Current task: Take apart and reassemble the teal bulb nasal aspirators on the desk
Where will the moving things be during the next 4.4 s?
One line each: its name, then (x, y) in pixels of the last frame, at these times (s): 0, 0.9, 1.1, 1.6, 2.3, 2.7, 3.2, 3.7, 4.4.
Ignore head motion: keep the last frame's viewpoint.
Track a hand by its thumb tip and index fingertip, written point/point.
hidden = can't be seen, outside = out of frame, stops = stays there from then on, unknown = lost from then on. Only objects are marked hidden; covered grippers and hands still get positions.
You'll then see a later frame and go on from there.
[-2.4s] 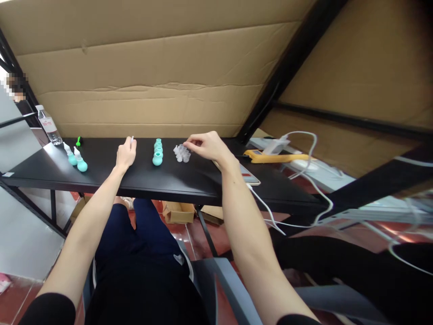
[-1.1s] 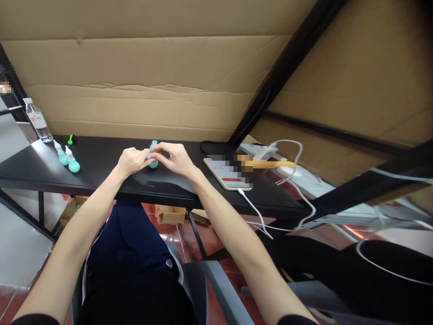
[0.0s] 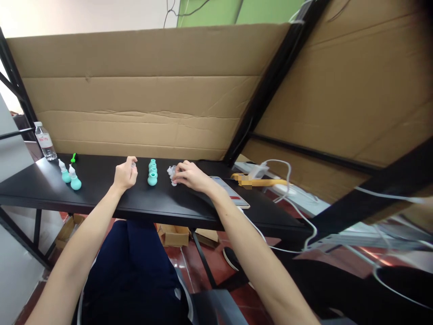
teal aspirator bulb: hidden hidden hidden hidden (145, 179) (151, 176) (153, 180) (153, 182) (152, 185)
clear aspirator nozzle with white tip: (134, 166) (134, 167) (134, 167) (150, 175) (176, 165) (182, 176) (182, 178) stops
left hand: (133, 168)/(136, 163) (134, 169)/(137, 164) (134, 169)/(137, 164) (146, 181)/(151, 174) (149, 184)/(153, 173) (152, 180)/(155, 167) (154, 187)/(161, 177) (153, 189)/(161, 179) (139, 162)/(141, 157)
right hand: (172, 180)/(172, 183) (174, 178)/(171, 183) (174, 178)/(170, 182) (151, 181)/(149, 176) (173, 164)/(174, 164) (178, 178)/(185, 175) (180, 180)/(186, 179) stops

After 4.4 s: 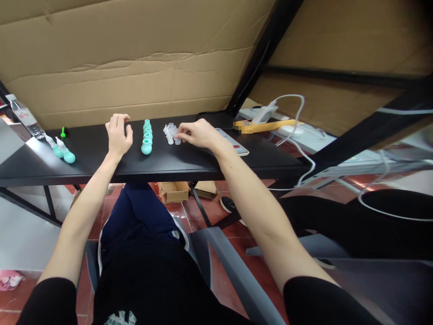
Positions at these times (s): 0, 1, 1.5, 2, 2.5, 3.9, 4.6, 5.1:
teal aspirator bulb: (69, 157) (69, 157) (69, 157) (69, 157) hidden (123, 126) stops
teal aspirator bulb: (58, 152) (58, 152) (58, 152) (58, 152) hidden (117, 118) stops
clear aspirator nozzle with white tip: (61, 144) (61, 144) (61, 144) (61, 144) hidden (129, 126) stops
clear aspirator nozzle with white tip: (50, 141) (50, 141) (50, 141) (50, 141) hidden (129, 120) stops
left hand: (128, 127)/(130, 121) (70, 148)/(60, 147) (69, 150)/(64, 149) (77, 152)/(46, 144) unknown
right hand: (175, 137)/(179, 139) (173, 135)/(178, 137) (175, 134)/(177, 137) (175, 135)/(179, 139) (173, 134)/(178, 139) (129, 120)/(128, 123) (132, 116)/(129, 126) (129, 123)/(132, 126)

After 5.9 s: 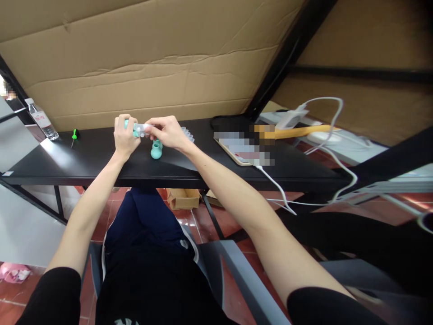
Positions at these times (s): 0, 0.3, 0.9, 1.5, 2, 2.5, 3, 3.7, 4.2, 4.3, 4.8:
teal aspirator bulb: (135, 133) (133, 133) (123, 129) (124, 129) (123, 129) (123, 130) stops
teal aspirator bulb: (129, 125) (127, 124) (117, 124) (117, 124) (117, 124) (117, 125) (117, 125) (122, 125) stops
clear aspirator nozzle with white tip: (141, 133) (139, 134) (128, 129) (129, 128) (129, 128) (129, 128) (129, 129) (132, 132) hidden hidden hidden
clear aspirator nozzle with white tip: (141, 128) (141, 128) (127, 123) (128, 123) (128, 123) (128, 123) (128, 124) (132, 127) hidden hidden hidden
left hand: (140, 126)/(136, 126) (140, 127)/(134, 126) (124, 124)/(123, 124) (126, 123)/(125, 125) (125, 123)/(124, 125) (126, 123)/(125, 125) (126, 124)/(125, 126) (132, 126)/(129, 127) (122, 120)/(123, 123) (119, 120)/(121, 122) (130, 123)/(127, 125)
right hand: (140, 128)/(143, 135) (141, 128)/(142, 136) (178, 150)/(189, 156) (178, 151)/(191, 158) (182, 149)/(200, 155) (174, 150)/(193, 149) (174, 149)/(192, 150) (171, 131)/(185, 143) (114, 123)/(126, 123) (111, 120)/(124, 120) (122, 114)/(123, 128)

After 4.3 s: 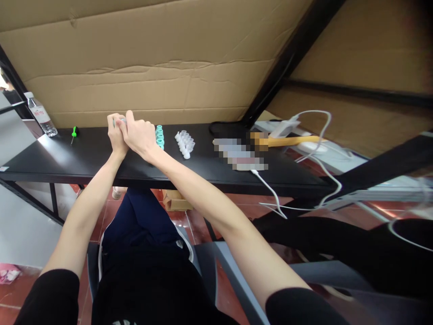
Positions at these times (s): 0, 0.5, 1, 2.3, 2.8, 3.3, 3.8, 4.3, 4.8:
teal aspirator bulb: (125, 125) (125, 125) (131, 127) stops
clear aspirator nozzle with white tip: hidden hidden (158, 118) hidden hidden (200, 156) (195, 157) stops
left hand: (122, 119)/(123, 122) (133, 123)/(129, 125) (137, 128)/(134, 128) (136, 129)/(135, 127) stops
right hand: (115, 119)/(127, 119) (126, 113)/(125, 128) (155, 99)/(158, 122) (188, 138)/(200, 149) (190, 142)/(202, 152) (202, 148)/(202, 159) (193, 161)/(198, 163) (191, 159)/(197, 162) (189, 158)/(196, 161)

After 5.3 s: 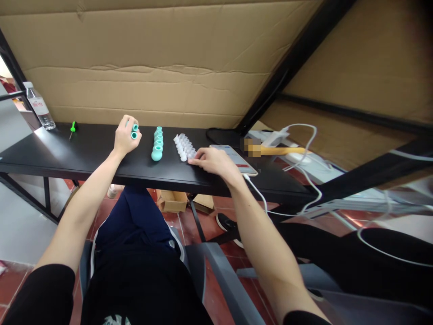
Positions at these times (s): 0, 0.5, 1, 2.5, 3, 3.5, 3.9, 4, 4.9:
teal aspirator bulb: (134, 135) (134, 135) (134, 136) (154, 142) (164, 157) (155, 158) (155, 157) (156, 157) (153, 163)
teal aspirator bulb: (135, 127) (135, 127) (136, 128) (152, 129) (149, 155) (144, 159) (148, 161) (150, 162) (145, 153)
left hand: (136, 132)/(138, 128) (137, 131)/(138, 128) (137, 131)/(138, 128) (163, 137)/(155, 130) (150, 163)/(151, 153) (150, 167)/(147, 157) (153, 171)/(149, 159) (155, 172)/(149, 161) (136, 157)/(144, 151)
right hand: (187, 161)/(193, 163) (187, 160)/(192, 161) (189, 147)/(192, 152) (152, 144)/(152, 141) (167, 152)/(160, 151) (156, 159)/(152, 154) (158, 158)/(153, 148) (159, 159)/(154, 149) (150, 163)/(154, 148)

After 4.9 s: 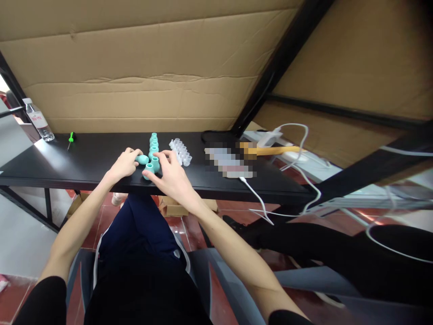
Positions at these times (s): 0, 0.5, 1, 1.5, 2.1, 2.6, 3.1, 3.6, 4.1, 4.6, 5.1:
teal aspirator bulb: (149, 171) (151, 170) (152, 172) (152, 173) (152, 175) (152, 176) (152, 176) (155, 175) (156, 178) (164, 175) (161, 174)
teal aspirator bulb: (142, 160) (147, 156) (150, 158) (150, 157) (152, 158) (153, 161) (153, 162) (154, 163) (154, 167) stops
left hand: (133, 165)/(141, 158) (140, 157)/(150, 154) (147, 153)/(157, 151) (144, 154)/(154, 152) (148, 156)/(157, 154) (151, 159)/(161, 155) (149, 160)/(159, 150) (148, 159)/(156, 154) (154, 167)/(158, 163) (152, 165)/(152, 161) (153, 171)/(155, 163)
right hand: (146, 171)/(149, 156) (149, 173)/(149, 156) (151, 172)/(149, 156) (153, 173)/(149, 163) (153, 176)/(150, 165) (154, 177)/(149, 166) (155, 177)/(147, 165) (159, 178)/(154, 171) (157, 181)/(159, 177) (165, 173)/(161, 171) (156, 177)/(154, 171)

